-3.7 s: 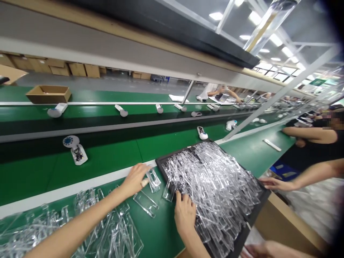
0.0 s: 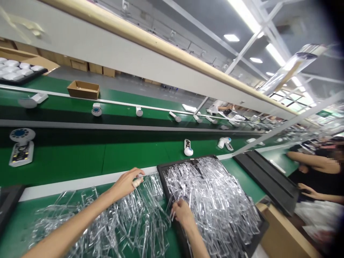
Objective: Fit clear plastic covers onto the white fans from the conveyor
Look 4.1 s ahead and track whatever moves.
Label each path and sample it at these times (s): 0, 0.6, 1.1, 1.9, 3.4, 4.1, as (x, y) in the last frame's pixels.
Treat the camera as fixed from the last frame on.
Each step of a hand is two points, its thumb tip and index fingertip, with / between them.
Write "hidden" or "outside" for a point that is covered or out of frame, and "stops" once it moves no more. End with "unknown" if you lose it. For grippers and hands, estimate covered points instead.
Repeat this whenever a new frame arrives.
white handheld fan: (188, 148) (188, 148) (168, 148) (102, 175) (97, 150) (74, 153)
clear plastic cover: (175, 209) (194, 151) (176, 142) (102, 191) (101, 154) (78, 159)
left hand: (142, 178)/(145, 176) (151, 179)/(151, 179) unknown
right hand: (175, 202)/(173, 205) (194, 149)/(193, 153) (173, 143)/(172, 149) (98, 197)/(106, 171) (113, 236)/(110, 244) outside

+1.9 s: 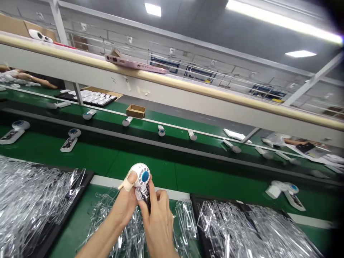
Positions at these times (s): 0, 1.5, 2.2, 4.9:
white handheld fan: (141, 183) (140, 160) (125, 158) (125, 158)
clear plastic cover: (144, 196) (141, 164) (127, 163) (127, 163)
clear plastic cover: hidden hidden outside (195, 172)
left hand: (134, 170)/(142, 169) (136, 164)/(133, 165) outside (146, 168)/(150, 167)
right hand: (142, 201)/(151, 180) (144, 251)/(140, 257) outside (195, 169)/(190, 171)

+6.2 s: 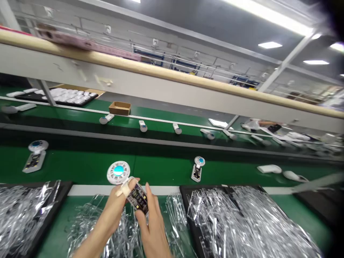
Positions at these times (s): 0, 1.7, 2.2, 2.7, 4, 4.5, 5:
white handheld fan: (129, 186) (96, 158) stops
white handheld fan: (198, 168) (174, 160) (159, 186) (139, 195) (151, 206) (159, 188) (77, 151)
clear plastic cover: (138, 199) (97, 163) stops
clear plastic cover: hidden hidden (171, 194) (145, 207) (163, 213) (166, 200) (77, 157)
left hand: (137, 179)/(139, 177) (179, 154)/(173, 153) (156, 168)/(151, 166) (142, 174)/(141, 180) (156, 195)/(152, 189) (159, 184)/(155, 182) (135, 154)/(127, 150)

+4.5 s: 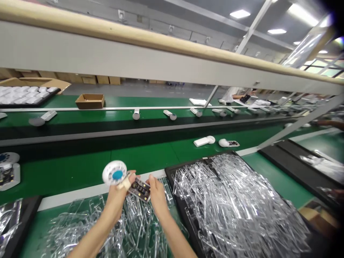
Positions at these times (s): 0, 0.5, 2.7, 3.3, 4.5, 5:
white handheld fan: (126, 181) (25, 162) stops
white handheld fan: (204, 141) (204, 141) (95, 171) (94, 187) (104, 208) (136, 211)
clear plastic cover: (140, 190) (22, 172) stops
clear plastic cover: hidden (162, 191) (129, 176) (123, 186) (126, 197) (143, 212)
left hand: (135, 174)/(134, 173) (111, 149)/(102, 147) (92, 160)/(94, 157) (59, 183)/(86, 162) unknown
right hand: (153, 176)/(146, 188) (162, 198)/(162, 196) (117, 179)/(111, 177) (90, 204)/(100, 178) (145, 168)/(135, 182) (162, 170)/(147, 184)

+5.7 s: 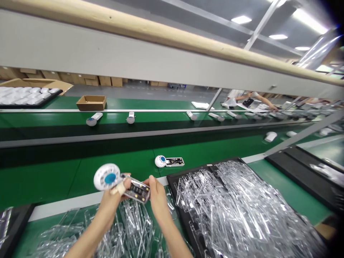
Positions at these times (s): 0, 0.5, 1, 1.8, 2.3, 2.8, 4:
white handheld fan: (121, 183) (97, 175) (73, 166) stops
white handheld fan: (169, 162) (169, 162) (154, 161) (104, 196) (91, 198) (112, 208) (90, 167)
clear plastic cover: (137, 191) (105, 182) (74, 172) stops
clear plastic cover: hidden (160, 197) (151, 196) (129, 194) (122, 197) (139, 196) (95, 172)
right hand: (154, 176)/(146, 187) (162, 211)/(158, 200) unknown

